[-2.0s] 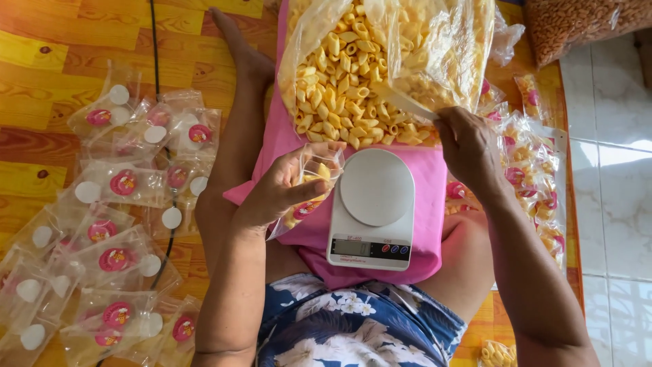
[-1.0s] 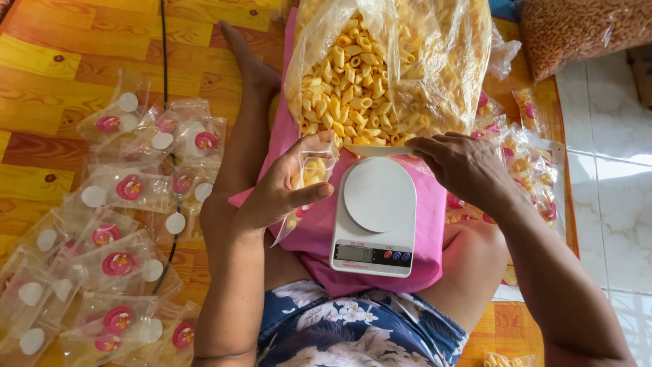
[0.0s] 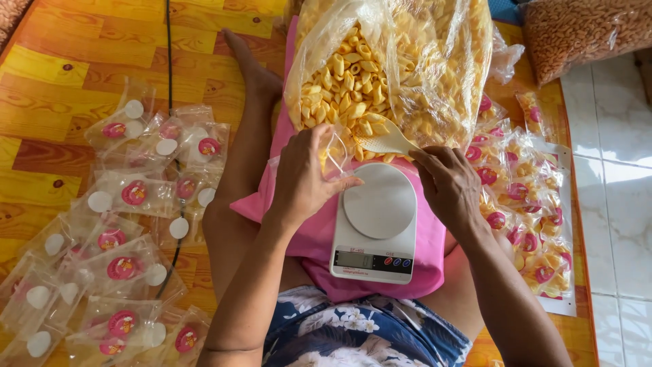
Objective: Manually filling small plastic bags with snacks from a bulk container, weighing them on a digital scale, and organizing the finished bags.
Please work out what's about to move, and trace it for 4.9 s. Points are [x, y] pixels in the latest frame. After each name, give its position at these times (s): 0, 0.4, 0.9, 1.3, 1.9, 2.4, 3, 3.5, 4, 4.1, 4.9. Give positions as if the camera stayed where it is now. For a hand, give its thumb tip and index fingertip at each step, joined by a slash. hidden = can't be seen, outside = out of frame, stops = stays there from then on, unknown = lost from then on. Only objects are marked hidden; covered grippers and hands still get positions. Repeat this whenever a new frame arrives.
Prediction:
white plastic rice spoon: [399, 144] [422, 149] [401, 159] [396, 147] [418, 145] [399, 136] [383, 144] [394, 133] [419, 142] [416, 141] [402, 118]
small clear bag with pink label: [332, 156] [337, 149] [340, 151] [344, 146] [332, 144] [316, 142] [312, 147] [328, 147] [346, 140] [348, 139] [355, 128]
left hand: [364, 185]/[332, 124] [355, 172]/[340, 119] [349, 170]/[347, 119] [352, 171]/[349, 119] [355, 154]/[326, 116] [352, 161]/[299, 102] [350, 166]/[303, 104] [357, 175]/[327, 118] [369, 165]/[350, 110] [366, 162]/[352, 111] [371, 146]/[353, 82]
right hand: [415, 157]/[412, 151] [455, 165]/[448, 153] [462, 165]/[443, 146] [469, 155]/[431, 134] [465, 136]/[448, 134] [433, 143]/[423, 148] [412, 151]/[402, 153] [420, 147]/[412, 139] [458, 148]/[446, 137] [457, 148]/[444, 138] [447, 118]/[452, 121]

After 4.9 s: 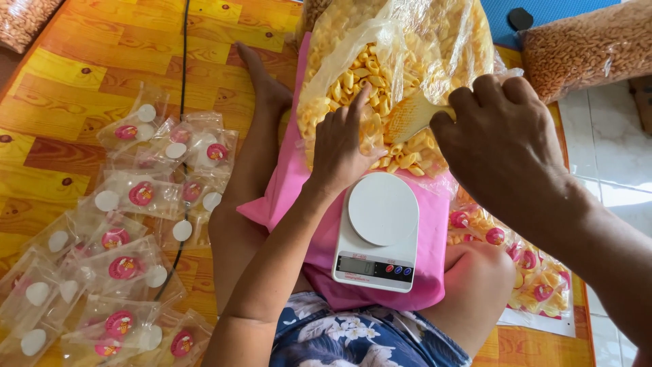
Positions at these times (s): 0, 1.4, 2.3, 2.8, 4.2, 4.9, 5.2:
white plastic rice spoon: [418, 112] [431, 125] stops
small clear bag with pink label: [367, 133] [396, 125] [389, 158] [427, 155] [432, 144] [410, 155] [409, 164]
left hand: [381, 151]/[367, 89] [421, 161]/[417, 93] [394, 166]/[411, 99] [269, 171]/[279, 170] [362, 120]/[358, 105] [406, 186]/[411, 142] [406, 196]/[415, 163]
right hand: [456, 121]/[461, 123] [416, 148]/[436, 108] [415, 150]/[414, 144] [460, 156]/[464, 154] [454, 147]/[460, 139] [423, 170]/[439, 148] [428, 179]/[431, 160]

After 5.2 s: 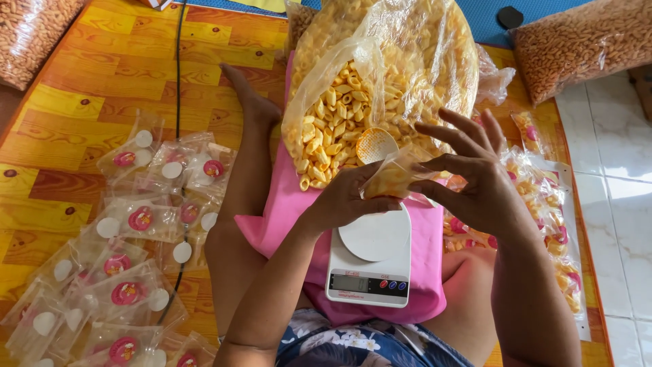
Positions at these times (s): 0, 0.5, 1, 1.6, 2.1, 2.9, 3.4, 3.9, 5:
small clear bag with pink label: [395, 176] [387, 183] [385, 201] [387, 184] [383, 196] [377, 201] stops
left hand: [392, 211]/[399, 176] [392, 199]/[393, 174] [382, 190]/[389, 185] [389, 194]/[372, 153] [344, 213]/[339, 190] [309, 194]/[293, 176] [283, 197]/[285, 179] [281, 201]/[277, 178] [213, 221]/[181, 201]
right hand: [412, 193]/[412, 174] [405, 178]/[415, 127] [409, 195]/[415, 187] [430, 182]/[431, 184] [427, 223]/[446, 193] [469, 213]/[462, 195] [455, 214]/[455, 196] [457, 212]/[460, 193] [436, 216]/[461, 188]

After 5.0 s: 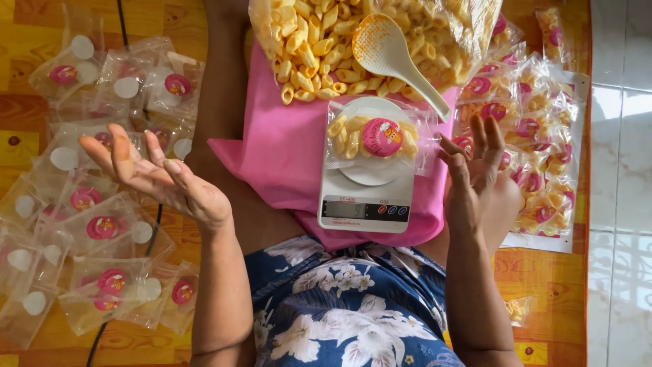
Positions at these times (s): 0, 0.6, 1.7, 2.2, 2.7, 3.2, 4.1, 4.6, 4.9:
small clear bag with pink label: [378, 138] [375, 155] [517, 137] [501, 132] stops
small clear bag with pink label: [182, 150] [182, 150] [183, 159] [132, 150] [382, 240] [368, 226] [382, 241] [371, 239] [361, 236]
left hand: [169, 162]/[120, 134] [170, 143]/[147, 135] [200, 175]/[191, 162] [126, 173]/[121, 166] [357, 266]/[356, 243] [369, 285]/[406, 192] [381, 250]/[405, 192] [319, 236]/[362, 200] [379, 283]/[388, 196]
right hand: [452, 155]/[488, 120] [437, 153]/[471, 118] [552, 151]/[563, 143] [571, 150]/[616, 141] [398, 229]/[408, 192] [389, 217]/[419, 208] [388, 243]/[394, 230] [402, 266]/[397, 250] [374, 270]/[385, 264]

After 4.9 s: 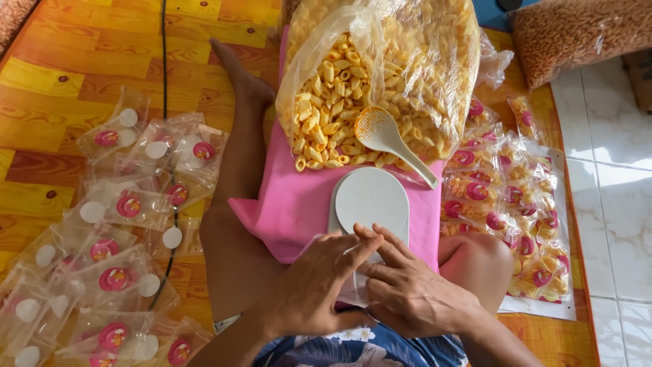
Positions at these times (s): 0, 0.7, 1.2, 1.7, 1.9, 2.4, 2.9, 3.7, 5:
white plastic rice spoon: [392, 142] [391, 138] [491, 132] [507, 148] [475, 145] [342, 155] [379, 115] [396, 116] [391, 132]
small clear bag with pink label: [357, 275] [325, 255] [326, 261] [308, 251] [301, 248] [286, 207] [287, 212] [288, 211] [312, 163]
left hand: [374, 319]/[377, 235] [334, 274]/[338, 224] [336, 294]/[337, 235] [325, 266]/[317, 228] [321, 260]/[311, 221] [300, 229]/[298, 187] [297, 231]/[295, 185] [299, 232]/[299, 185] [339, 189]/[330, 132]
right hand: [369, 309]/[379, 302] [407, 164]/[410, 146] [480, 155]/[484, 157] [496, 176]/[505, 170] [483, 174]/[483, 163] [378, 160]/[374, 155] [410, 117]/[422, 115] [431, 116]/[431, 109] [417, 143]/[410, 133]

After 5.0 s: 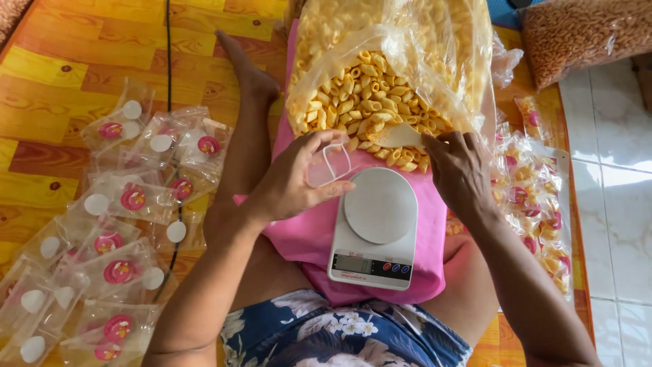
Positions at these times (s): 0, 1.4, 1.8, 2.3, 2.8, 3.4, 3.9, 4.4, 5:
white plastic rice spoon: [407, 137] [449, 116] [430, 109] [428, 98] [409, 149] [397, 108] [417, 125] [433, 130] [437, 137]
small clear bag with pink label: [326, 167] [376, 127] [374, 122] [366, 119] [339, 107] [349, 121] [351, 129] [358, 132] [365, 141]
left hand: [354, 194]/[346, 135] [375, 136]/[387, 94] [379, 142]/[381, 90] [382, 129]/[369, 86] [361, 115]/[348, 80] [377, 133]/[359, 92] [367, 150]/[347, 98] [364, 154]/[364, 105] [359, 149]/[378, 112]
right hand: [429, 147]/[422, 136] [494, 116]/[483, 97] [473, 102]/[460, 84] [504, 69]/[495, 82] [439, 154]/[433, 152] [424, 127]/[412, 115] [439, 139]/[436, 131] [464, 145]/[463, 131] [484, 134]/[474, 119]

